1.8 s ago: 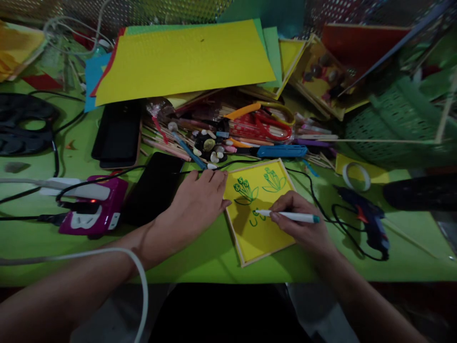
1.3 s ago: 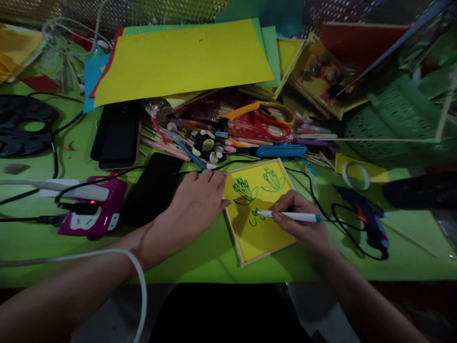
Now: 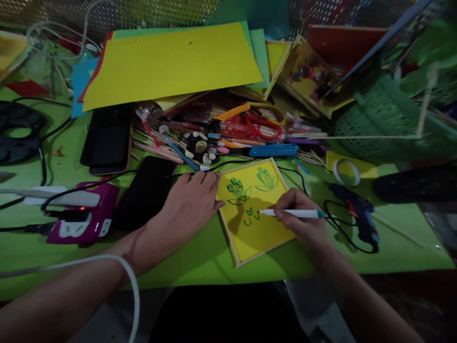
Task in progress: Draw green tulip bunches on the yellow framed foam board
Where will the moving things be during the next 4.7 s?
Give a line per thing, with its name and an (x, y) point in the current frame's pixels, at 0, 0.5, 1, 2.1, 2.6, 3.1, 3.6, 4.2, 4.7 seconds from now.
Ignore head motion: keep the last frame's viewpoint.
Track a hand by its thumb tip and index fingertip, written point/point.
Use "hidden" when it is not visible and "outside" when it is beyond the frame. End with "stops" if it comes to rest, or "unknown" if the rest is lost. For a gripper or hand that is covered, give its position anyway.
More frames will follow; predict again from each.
white marker with green end: (291, 213) (290, 214) (290, 216) (289, 217) (288, 221) (282, 220) (282, 225) stops
right hand: (272, 209)/(281, 211) (270, 211)/(280, 212) (271, 215)/(279, 215) (271, 214)/(279, 216) (269, 218)/(276, 219) (266, 218)/(272, 220) (264, 223)/(271, 224) stops

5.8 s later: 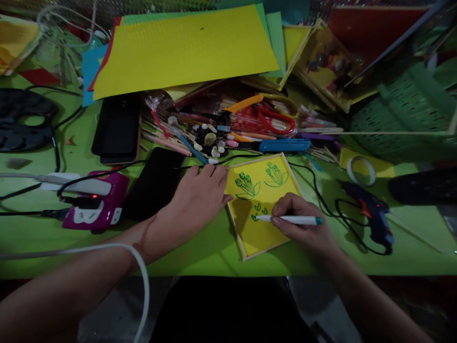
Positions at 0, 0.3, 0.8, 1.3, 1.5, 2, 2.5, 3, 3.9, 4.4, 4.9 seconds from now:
white marker with green end: (289, 219) (292, 219) (306, 196) (294, 202) (294, 207) stops
right hand: (270, 218)/(278, 219) (273, 216)/(281, 217) (293, 197)/(294, 189) (279, 201)/(280, 197) (275, 206)/(282, 204) stops

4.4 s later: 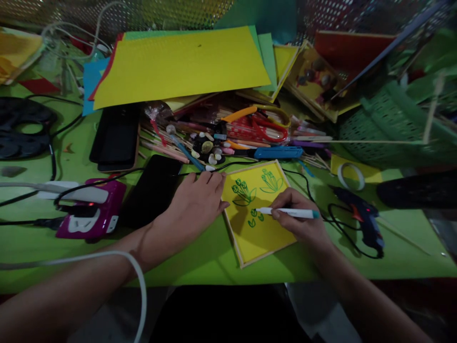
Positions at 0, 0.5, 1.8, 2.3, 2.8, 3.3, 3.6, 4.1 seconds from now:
white marker with green end: (288, 212) (286, 212) (286, 214) (284, 214) (282, 215) (297, 207) (303, 214) (295, 218)
right hand: (271, 211)/(276, 211) (270, 211)/(275, 212) (269, 213)/(275, 214) (267, 213)/(273, 214) (266, 214)/(272, 214) (281, 205)/(284, 202) (284, 214)/(285, 210) (273, 218)/(281, 218)

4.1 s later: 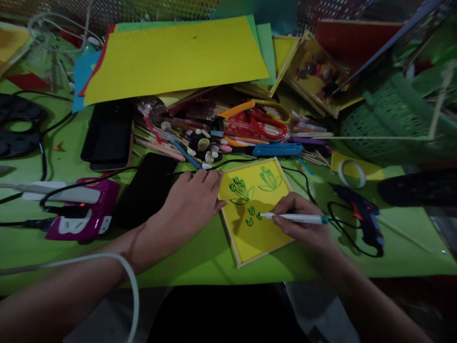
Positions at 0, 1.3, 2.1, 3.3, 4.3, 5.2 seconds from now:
white marker with green end: (293, 217) (292, 218) (294, 217) (294, 218) (290, 219) (290, 226)

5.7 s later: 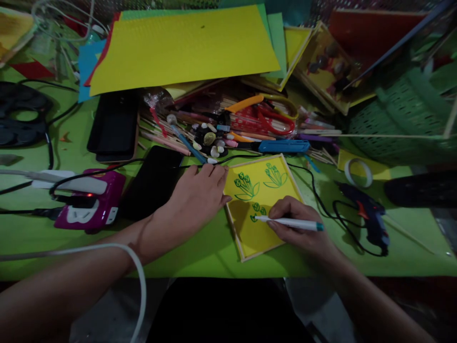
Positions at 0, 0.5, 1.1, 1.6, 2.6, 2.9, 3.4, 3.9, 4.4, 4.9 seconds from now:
white marker with green end: (289, 223) (288, 222) (290, 221) (291, 221) (290, 220) (294, 222) (287, 223) (285, 221) (286, 224) (319, 209)
right hand: (267, 220)/(275, 222) (266, 219)/(272, 220) (268, 219)/(275, 220) (269, 218)/(275, 218) (269, 217)/(275, 218) (269, 219)/(277, 219) (266, 219)/(272, 219) (265, 218)/(269, 219) (264, 221)/(270, 221) (296, 205)/(303, 202)

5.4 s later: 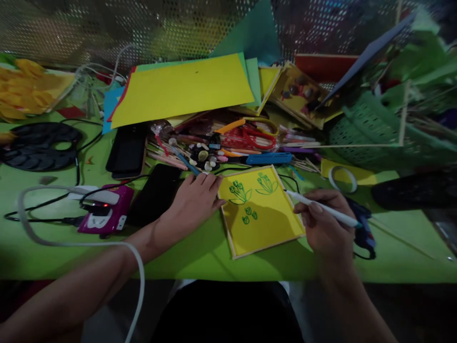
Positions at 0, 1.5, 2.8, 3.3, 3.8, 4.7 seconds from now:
white marker with green end: (321, 209) (324, 262) (297, 233) (275, 228) stops
left hand: (219, 198)/(221, 178) (227, 198)/(220, 181) (221, 263)/(232, 246) stops
right hand: (308, 201)/(308, 199) (314, 266)/(303, 253) (290, 231)/(283, 223) (259, 229)/(266, 228) stops

